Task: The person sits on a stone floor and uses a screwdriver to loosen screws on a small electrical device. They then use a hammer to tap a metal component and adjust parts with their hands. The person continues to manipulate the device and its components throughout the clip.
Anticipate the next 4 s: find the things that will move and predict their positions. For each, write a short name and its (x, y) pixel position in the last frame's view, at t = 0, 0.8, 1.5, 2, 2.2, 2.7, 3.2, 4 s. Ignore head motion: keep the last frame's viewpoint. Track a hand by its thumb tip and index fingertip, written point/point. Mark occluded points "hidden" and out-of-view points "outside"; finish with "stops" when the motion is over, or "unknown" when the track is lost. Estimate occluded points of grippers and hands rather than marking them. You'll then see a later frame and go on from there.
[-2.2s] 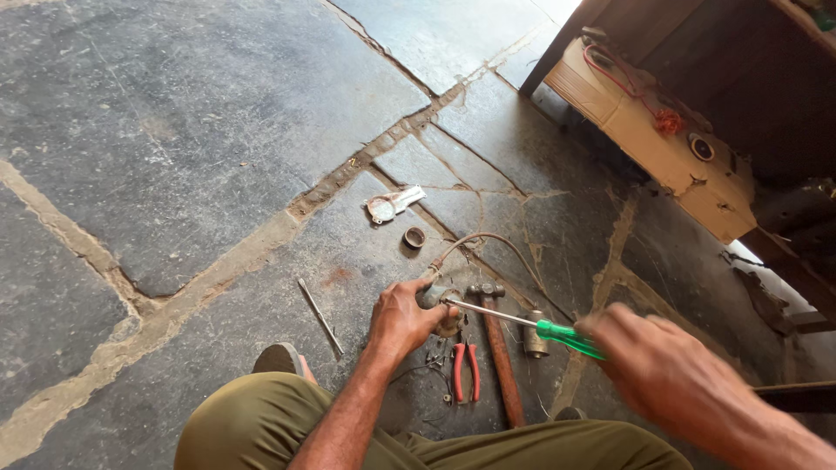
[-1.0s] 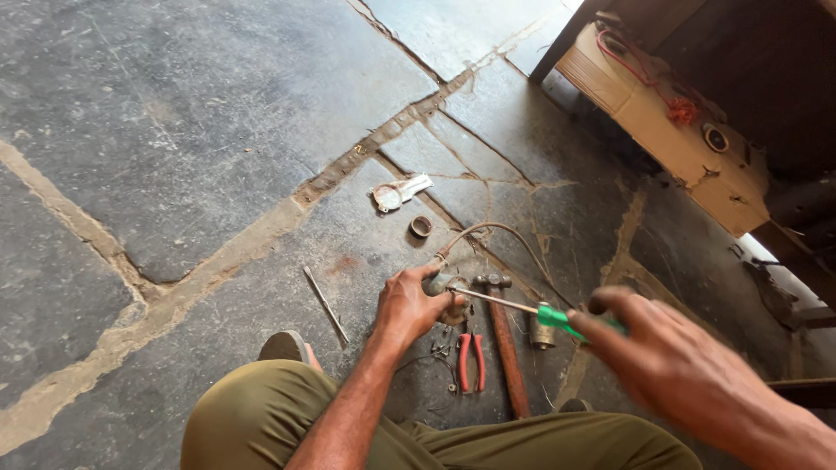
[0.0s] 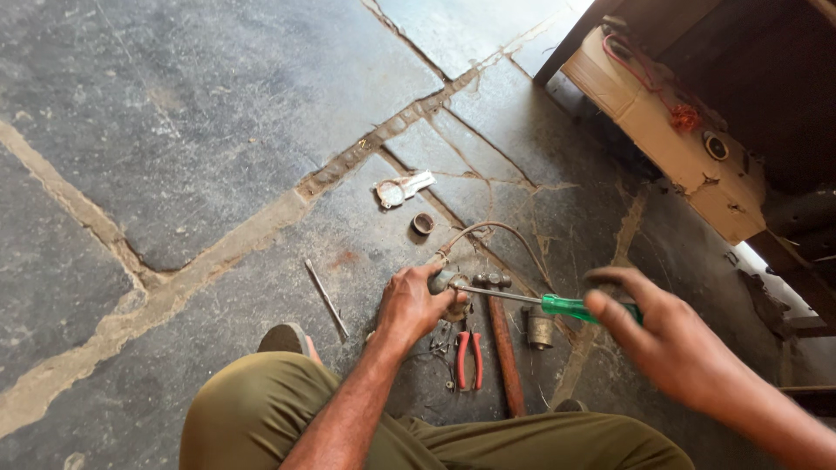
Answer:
green-handled screwdriver: (549, 304) (550, 313) (549, 321) (552, 319) (553, 308) (557, 320) (554, 314) (559, 312)
right hand: (602, 310)/(603, 293) (635, 347)/(576, 305) (596, 369)/(568, 319) (628, 339)/(563, 310) (591, 327)/(592, 307) (599, 358)/(586, 313) (625, 337)/(568, 304) (615, 304)/(613, 322)

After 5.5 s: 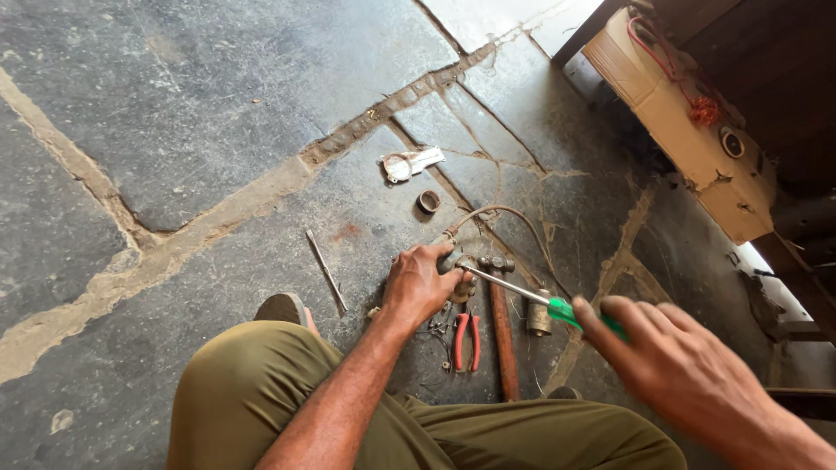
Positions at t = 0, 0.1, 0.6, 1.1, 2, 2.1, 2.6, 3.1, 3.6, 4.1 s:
right hand: (616, 337)/(580, 296) (604, 348)/(569, 297) (621, 334)/(593, 299) (599, 341)/(617, 284) (637, 340)/(592, 303) (611, 333)/(609, 314) (632, 330)/(590, 301) (617, 340)/(606, 296) (611, 335)/(624, 286) (626, 310)/(622, 327)

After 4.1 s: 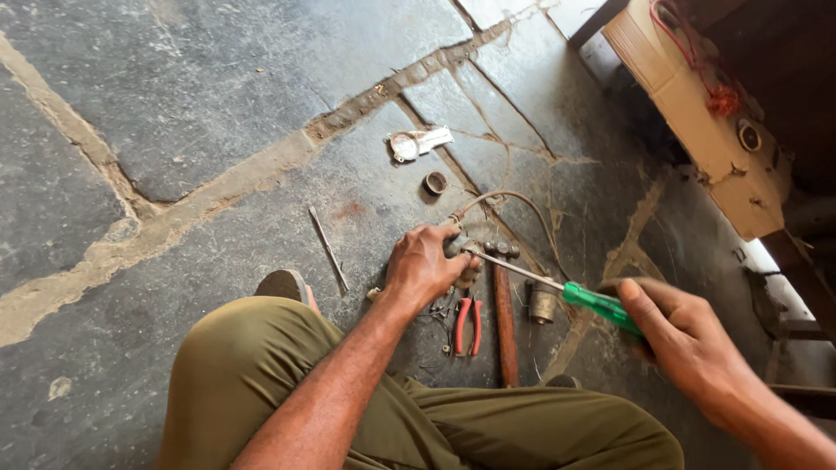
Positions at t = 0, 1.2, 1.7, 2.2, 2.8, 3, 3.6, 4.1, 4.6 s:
green-handled screwdriver: (571, 292) (569, 293) (564, 295) (564, 296) (562, 299) (560, 302) (552, 303) (570, 261) (531, 268)
wiper motor with gearbox and cable: (460, 255) (462, 254) (461, 256) (462, 256) (462, 257) (462, 259) (463, 266) (441, 259) (405, 245)
left hand: (480, 261)/(457, 235) (479, 260)/(460, 238) (477, 264)/(459, 244) (479, 268)/(458, 244) (475, 264)/(458, 242) (477, 272)/(456, 242) (483, 279)/(463, 255) (443, 323)/(463, 245) (421, 261)/(414, 212)
right hand: (629, 300)/(624, 317) (622, 333)/(624, 287) (639, 325)/(586, 288) (625, 324)/(572, 284) (577, 295)/(578, 301) (586, 335)/(573, 280) (583, 334)/(574, 307) (568, 284)/(573, 263) (528, 281)/(542, 266)

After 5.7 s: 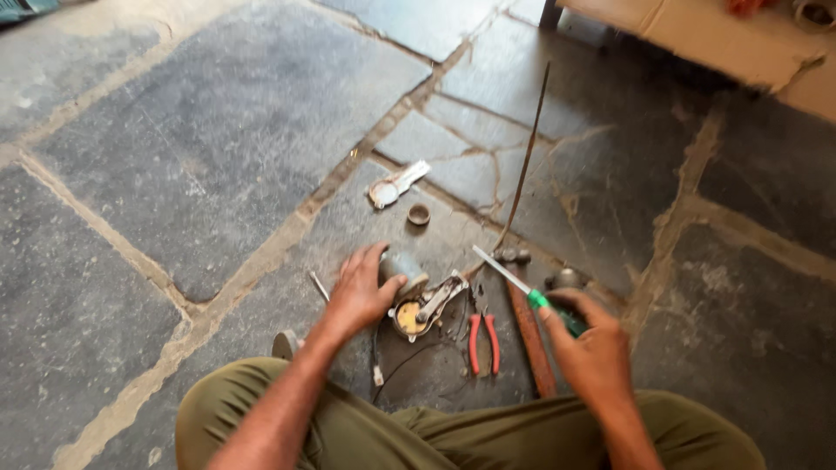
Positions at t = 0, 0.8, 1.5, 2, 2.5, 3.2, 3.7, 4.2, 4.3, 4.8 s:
green-handled screwdriver: (533, 296) (445, 276) (424, 261) (416, 269) (426, 280) (483, 284) (491, 273) (492, 345) (492, 352) (484, 388)
slim steel rod: (323, 290) (323, 290) (323, 290) (323, 290) (323, 290) (323, 290) (323, 290) (330, 304) (332, 301) (339, 277)
left hand: (408, 278)/(384, 237) (431, 274)/(403, 242) (432, 273)/(407, 252) (440, 266)/(402, 257) (441, 269)/(408, 254) (438, 265)/(405, 254) (463, 276)/(457, 252) (350, 304)/(344, 294) (347, 294)/(342, 280) (340, 289)/(337, 281)
right hand: (547, 309)/(553, 292) (498, 273)/(538, 250) (466, 251)/(511, 230) (512, 252)/(495, 268) (519, 260)/(507, 289) (610, 257)/(573, 276) (618, 249)/(585, 255) (527, 276)/(518, 288) (508, 283)/(512, 292) (490, 310)/(523, 286)

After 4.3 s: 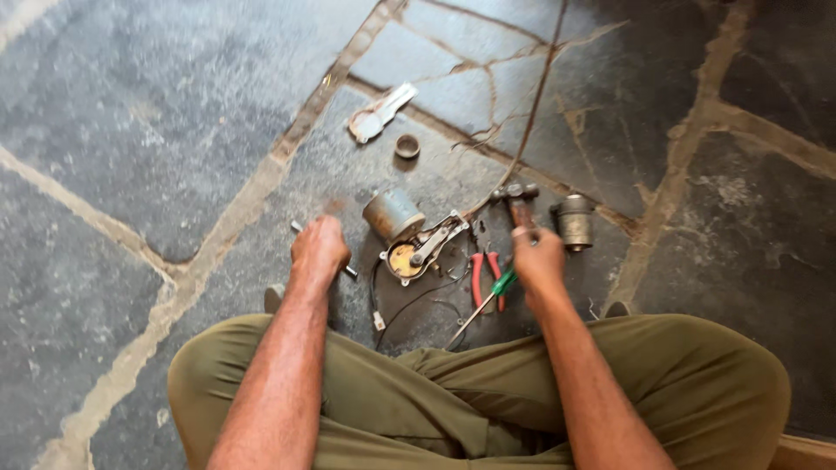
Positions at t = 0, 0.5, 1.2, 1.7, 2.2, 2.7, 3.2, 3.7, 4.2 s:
green-handled screwdriver: (498, 289) (492, 322) stops
wooden-handled ball-peen hammer: (525, 225) (533, 249) (583, 229) (592, 250) (500, 261) (493, 257) stops
slim steel rod: (324, 249) (329, 224) (328, 206) (324, 192) (345, 218) (356, 204) (347, 243) stops
short thin wire: hidden hidden hidden (520, 213) hidden hidden hidden hidden (449, 273)
left hand: (339, 241)/(333, 227) (332, 237)/(327, 229) (331, 219)/(330, 201) (339, 175)/(332, 173) (335, 235)/(332, 224) (363, 189)/(355, 176) (485, 243)/(449, 169) (397, 152)/(417, 173) (347, 134)/(370, 150)
right hand: (510, 216)/(514, 225) (492, 245)/(526, 217) (560, 200)/(567, 195) (594, 198)/(583, 220) (486, 211)/(506, 190) (556, 220)/(561, 224) (539, 261)/(541, 235) (610, 160)/(604, 138) (479, 283)/(463, 272)

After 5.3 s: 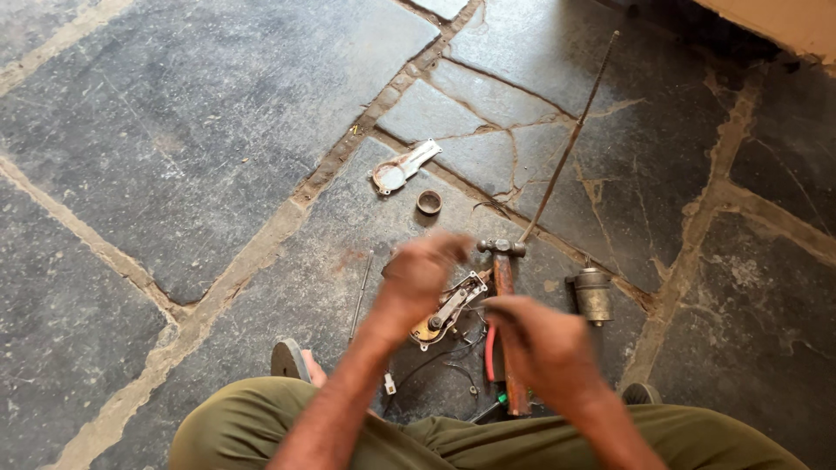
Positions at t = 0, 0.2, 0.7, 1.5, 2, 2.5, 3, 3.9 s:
short thin wire: (474, 308) (534, 294) (438, 290) (513, 309) (477, 281) (459, 283) (481, 286) (504, 298)
left hand: (463, 234)/(476, 247) (520, 305)/(512, 322) (449, 239)/(437, 261) (519, 327)/(516, 320) (480, 261)/(471, 275) (454, 252)/(472, 251) (470, 258)/(468, 247) (479, 299)/(498, 273)
right hand: (489, 322)/(489, 300) (537, 291)/(546, 278) (450, 338)/(437, 299) (515, 310)/(523, 299) (485, 318)/(491, 283) (460, 330)/(464, 283) (477, 316)/(479, 285) (513, 308)/(495, 290)

